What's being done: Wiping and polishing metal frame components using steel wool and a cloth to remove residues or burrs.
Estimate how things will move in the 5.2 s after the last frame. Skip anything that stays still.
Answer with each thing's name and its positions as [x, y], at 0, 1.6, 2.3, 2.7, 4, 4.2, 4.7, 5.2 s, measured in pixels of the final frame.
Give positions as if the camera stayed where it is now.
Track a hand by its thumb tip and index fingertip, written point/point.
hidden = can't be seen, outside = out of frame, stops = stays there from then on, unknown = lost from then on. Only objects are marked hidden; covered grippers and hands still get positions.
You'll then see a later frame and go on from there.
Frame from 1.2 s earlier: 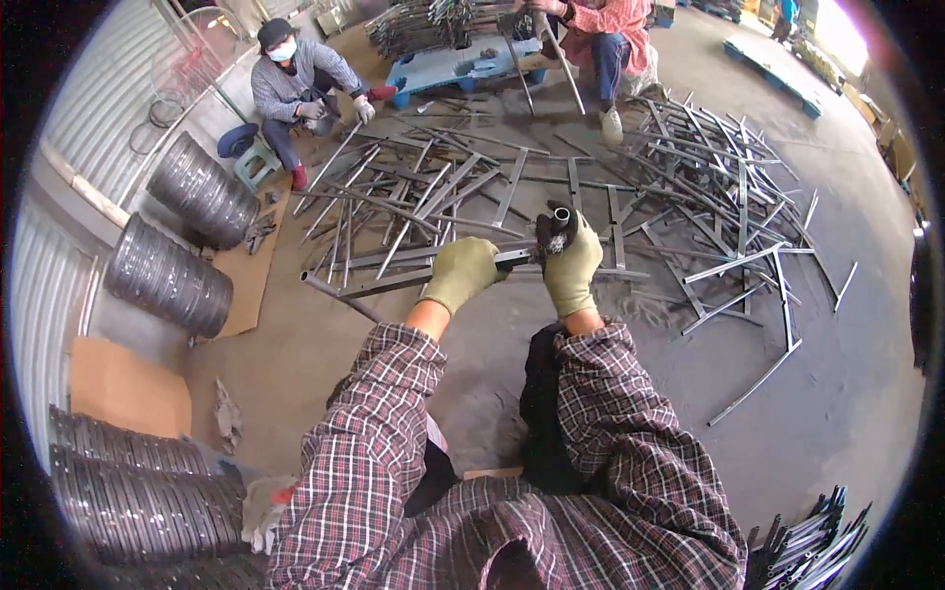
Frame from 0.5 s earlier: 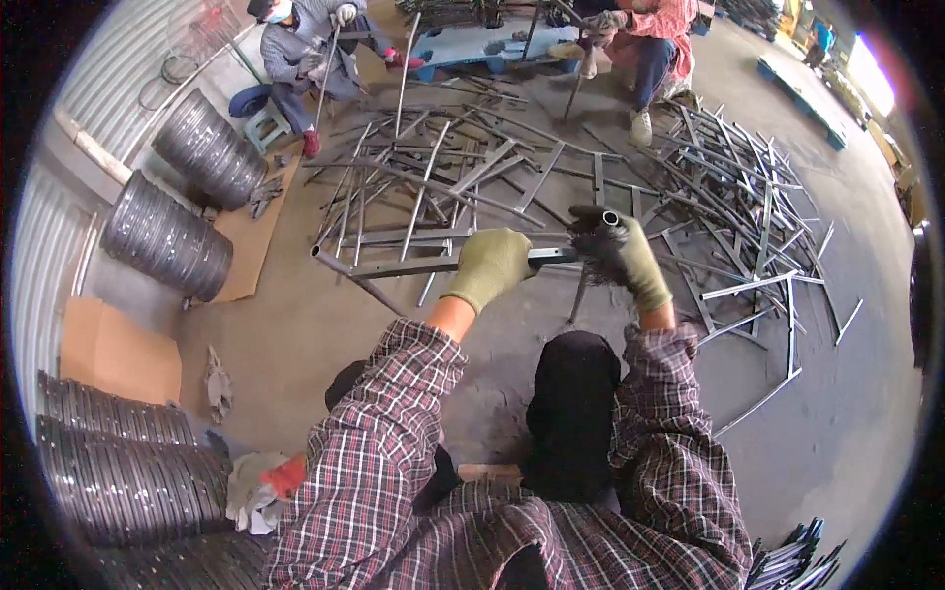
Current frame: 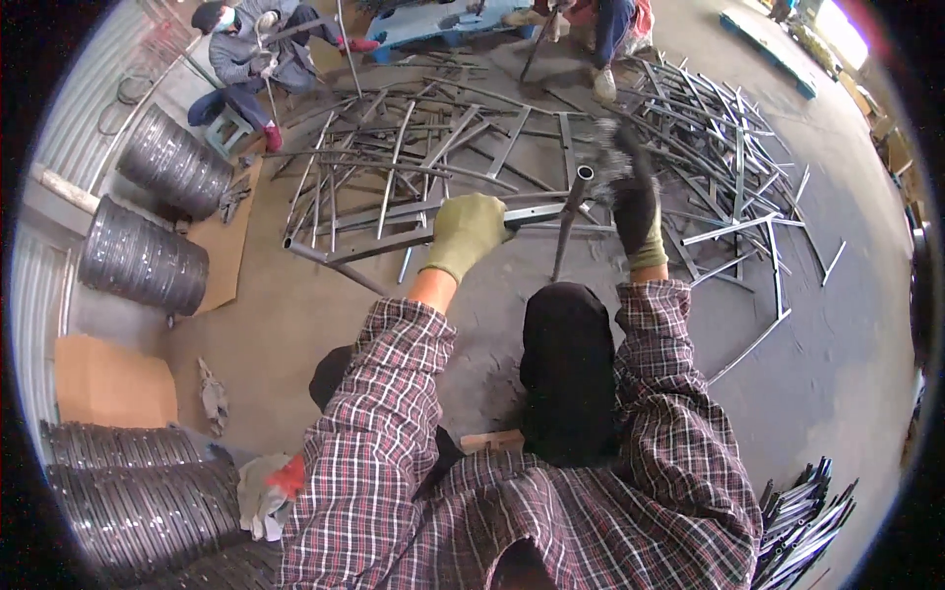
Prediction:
H-shaped metal tube frame: [449, 233] [451, 226] [479, 220] [452, 244] [455, 254] [452, 256] [468, 247] [471, 249]
steel wool ball: [608, 159] [516, 167] [300, 230] [280, 272] [311, 286] [294, 287] [316, 286] [318, 284]
left hand: [503, 229]/[491, 221] [501, 223]/[498, 223] [440, 424]/[451, 435] [499, 218]/[497, 214] [516, 257]/[509, 247] [516, 247]/[508, 231] [533, 255]/[526, 236] [535, 254]/[530, 234]
right hand: [622, 178]/[621, 150] [511, 133]/[505, 117] [276, 262]/[254, 247] [285, 275]/[266, 248] [306, 284]/[294, 267] [295, 290]/[277, 265] [306, 297]/[283, 275] [310, 291]/[291, 272]

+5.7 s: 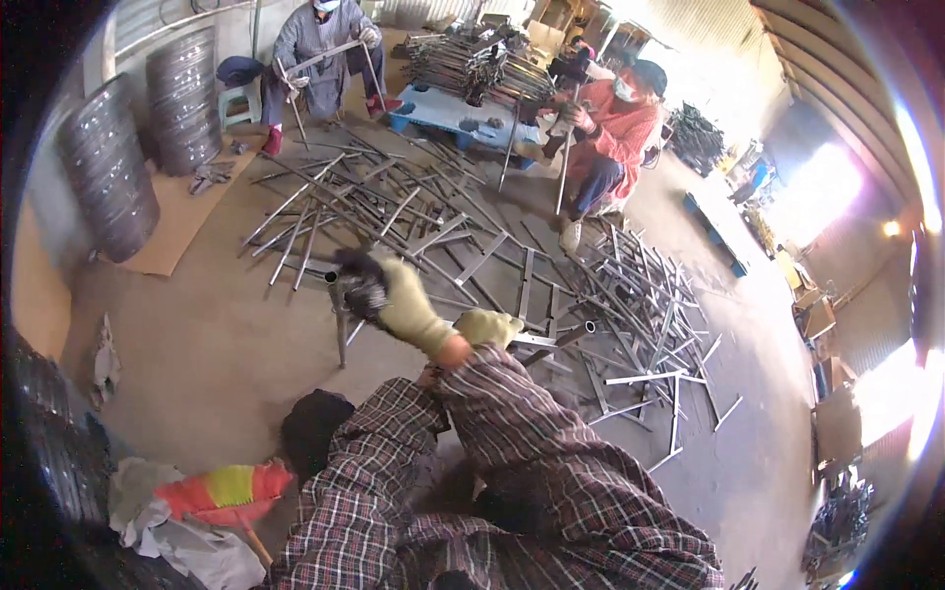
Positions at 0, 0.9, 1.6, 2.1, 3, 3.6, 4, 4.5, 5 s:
H-shaped metal tube frame: [461, 327] [464, 316] [464, 316] [467, 320] [469, 315] [453, 306] [439, 298] [425, 282] [406, 267]
steel wool ball: [362, 296] [475, 266] [349, 271] [343, 267] [387, 318] [483, 272] [603, 317] [503, 444] [534, 522]
left hand: [516, 346]/[516, 328] [467, 266]/[461, 252] [365, 284]/[338, 252] [362, 273]/[345, 260] [395, 320]/[370, 296] [462, 323]/[462, 281] [441, 310]/[437, 293] [426, 298]/[416, 274] [395, 275]/[385, 254]
right hand: [367, 289]/[362, 255] [524, 269]/[524, 252] [448, 291]/[466, 283] [448, 295]/[461, 295] [454, 287]/[454, 277] [507, 270]/[507, 255] [593, 320]/[618, 307] [507, 448]/[513, 438] [525, 516]/[539, 510]

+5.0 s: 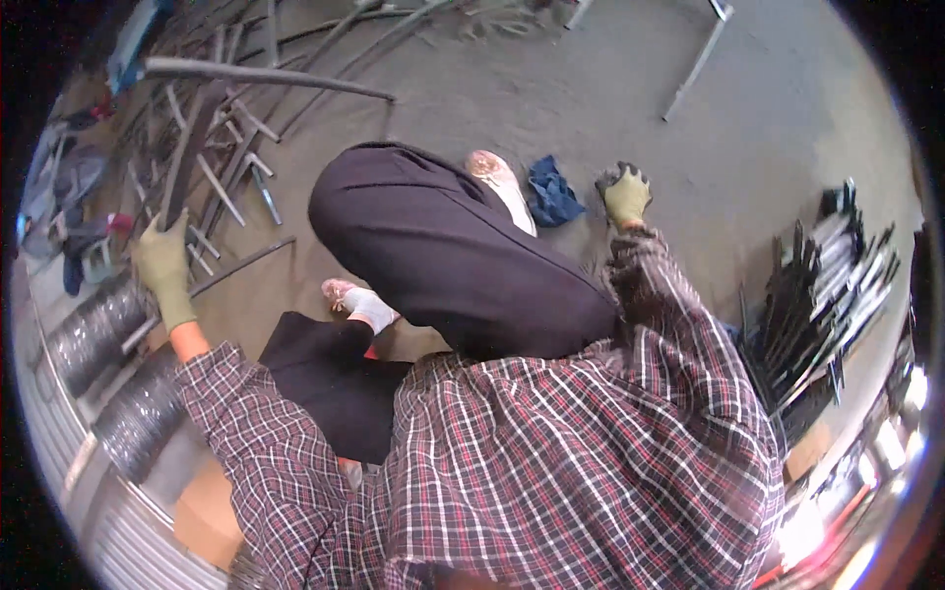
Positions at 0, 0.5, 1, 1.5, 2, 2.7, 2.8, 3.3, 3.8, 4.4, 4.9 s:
H-shaped metal tube frame: [177, 192] [197, 190] [204, 167] [202, 164] [210, 157] [220, 121] [218, 123] [203, 139] [197, 152] [194, 154] [191, 147]
blue cloth: [552, 192] [558, 178] [262, 34] [233, 5] outside [274, 36] [275, 41] [216, 131] [247, 92] [144, 41] [265, 33]
left hand: [175, 216]/[162, 215] [206, 197]/[192, 195] [205, 184]/[199, 180] [202, 178]/[201, 176] [203, 178]/[208, 175] [137, 222]/[97, 229] [123, 267]/[99, 280] [148, 245]/[147, 232] [148, 249]/[147, 235] [144, 258]/[145, 242] [141, 268]/[144, 248]
right hand: [592, 182]/[604, 163] [553, 173]/[548, 164] [241, 47]/[246, 28] [203, 21]/outside outside [261, 56]/[240, 48] [266, 51]/[246, 43] [193, 230]/[188, 221] [236, 89]/[229, 87] unknown

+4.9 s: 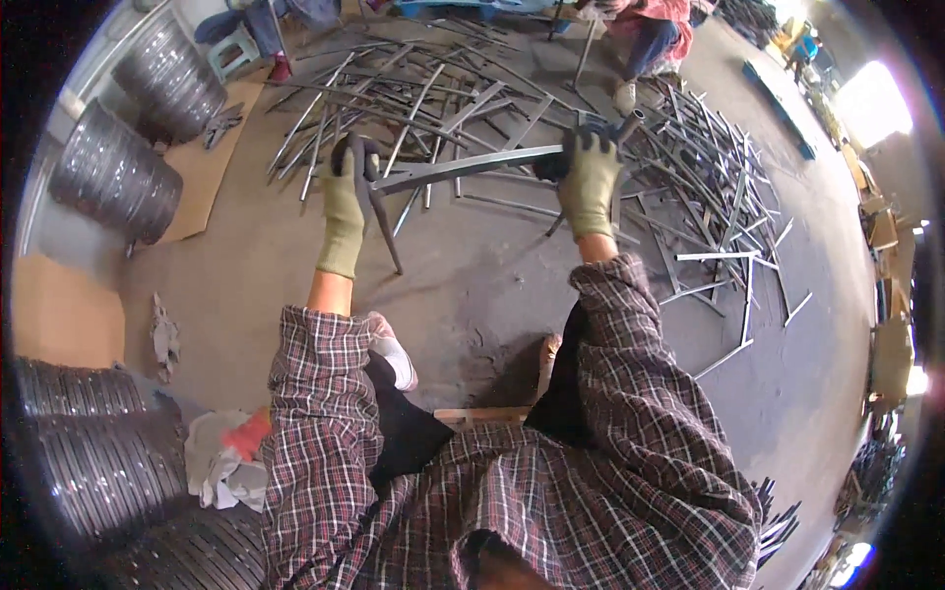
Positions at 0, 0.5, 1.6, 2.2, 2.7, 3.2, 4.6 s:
H-shaped metal tube frame: [490, 161] [497, 161] [500, 161] [527, 159] [504, 157] [512, 157] [487, 118]
blue cloth: [569, 159] [609, 149] [570, 169] [465, 211] [505, 195] [447, 172] [439, 237]
left hand: [348, 146]/[364, 141] [355, 145]/[373, 145] [359, 150]/[383, 163] [392, 151]/[412, 161] [375, 138]/[392, 153] [393, 146]/[396, 129] [363, 128]/[371, 96]
right hand: [564, 161]/[571, 134] [581, 154]/[575, 140] [562, 143]/[557, 151] [459, 185]/[452, 176] [496, 179]/[493, 174] [426, 170]/[428, 144] [411, 253]/[405, 239]

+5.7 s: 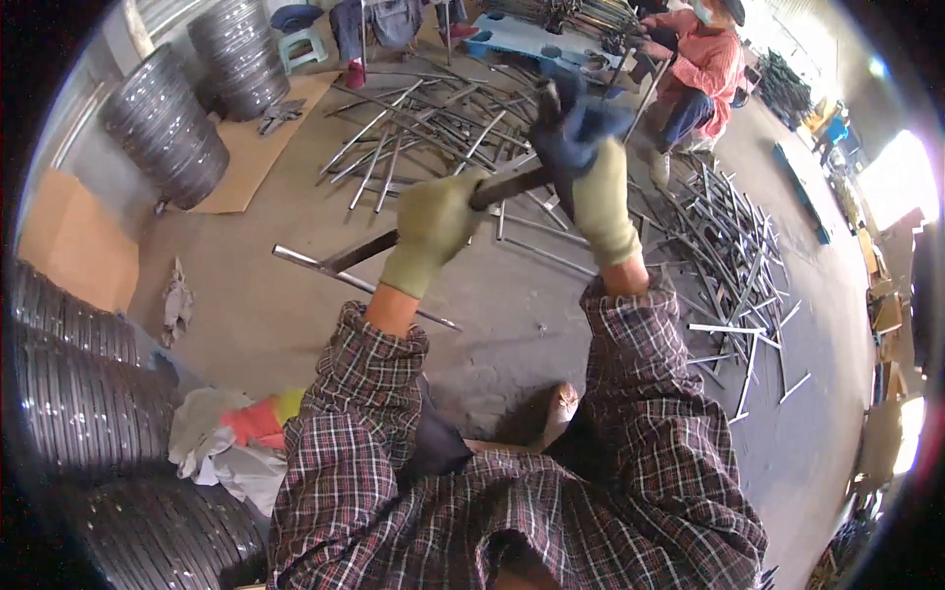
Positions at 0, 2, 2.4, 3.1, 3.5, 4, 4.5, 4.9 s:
H-shaped metal tube frame: [450, 209] [409, 275] [359, 297] [399, 283] [383, 297] [383, 296] [412, 334] [405, 311]
blue cloth: [573, 125] outside [609, 110] [744, 14] [421, 211] [780, 160] [802, 198] [827, 203]
left hand: [482, 196]/[480, 184] [451, 252]/[441, 237] [397, 273]/[386, 255] [432, 252]/[420, 245] [421, 273]/[400, 253] [412, 260]/[400, 245] [414, 267]/[405, 259] [434, 284]/[416, 263]
right hand: [549, 144]/[559, 122] [646, 3]/outside [679, 122]/[667, 69] [747, 72]/[754, 25] [515, 152]/[458, 84] [795, 165]/[803, 135] [818, 194]/[834, 162] [828, 195]/[836, 171]

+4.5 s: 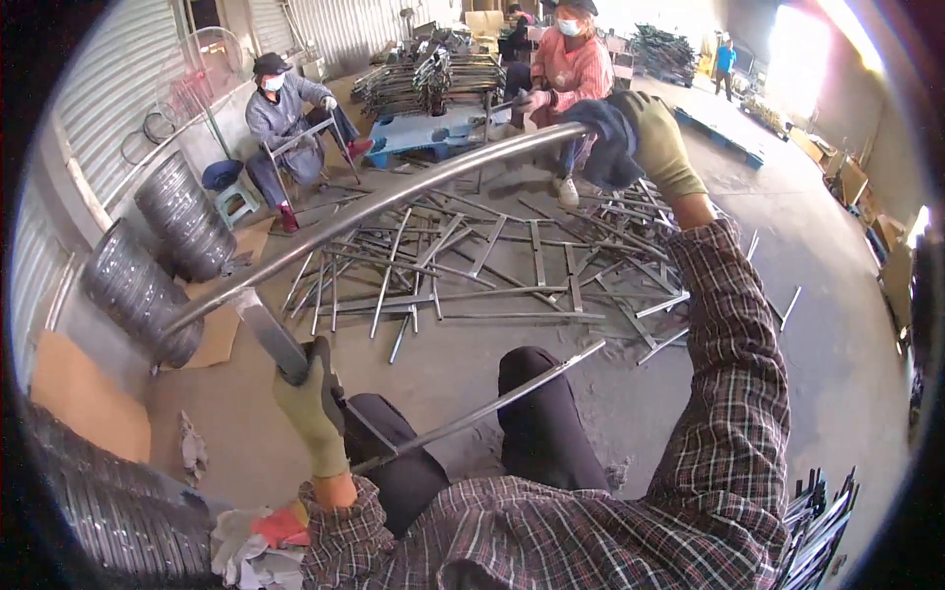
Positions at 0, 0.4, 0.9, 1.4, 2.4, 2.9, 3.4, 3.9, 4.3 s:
H-shaped metal tube frame: [313, 381] [324, 378] [313, 387] [304, 397] [304, 398] [304, 400] [304, 405] [307, 399] [306, 408]
blue cloth: [605, 142] [622, 128] [617, 128] [613, 133] [626, 134] [631, 133] [633, 140] [644, 137] [650, 141]
left hand: [314, 346]/[310, 344] [334, 354]/[320, 345] [332, 373]/[317, 358] [316, 382]/[306, 372] [318, 378]/[309, 367] [325, 391]/[311, 374] [314, 394]/[306, 391] [321, 392]/[309, 376] [316, 387]/[309, 380]
right hand: [619, 127]/[614, 89] [617, 121]/[615, 95] [606, 119]/[606, 93] [605, 128]/[612, 102] [615, 124]/[625, 97] [622, 124]/[628, 99] [622, 127]/[631, 101] [635, 124]/[644, 98] [640, 128]/[647, 102]

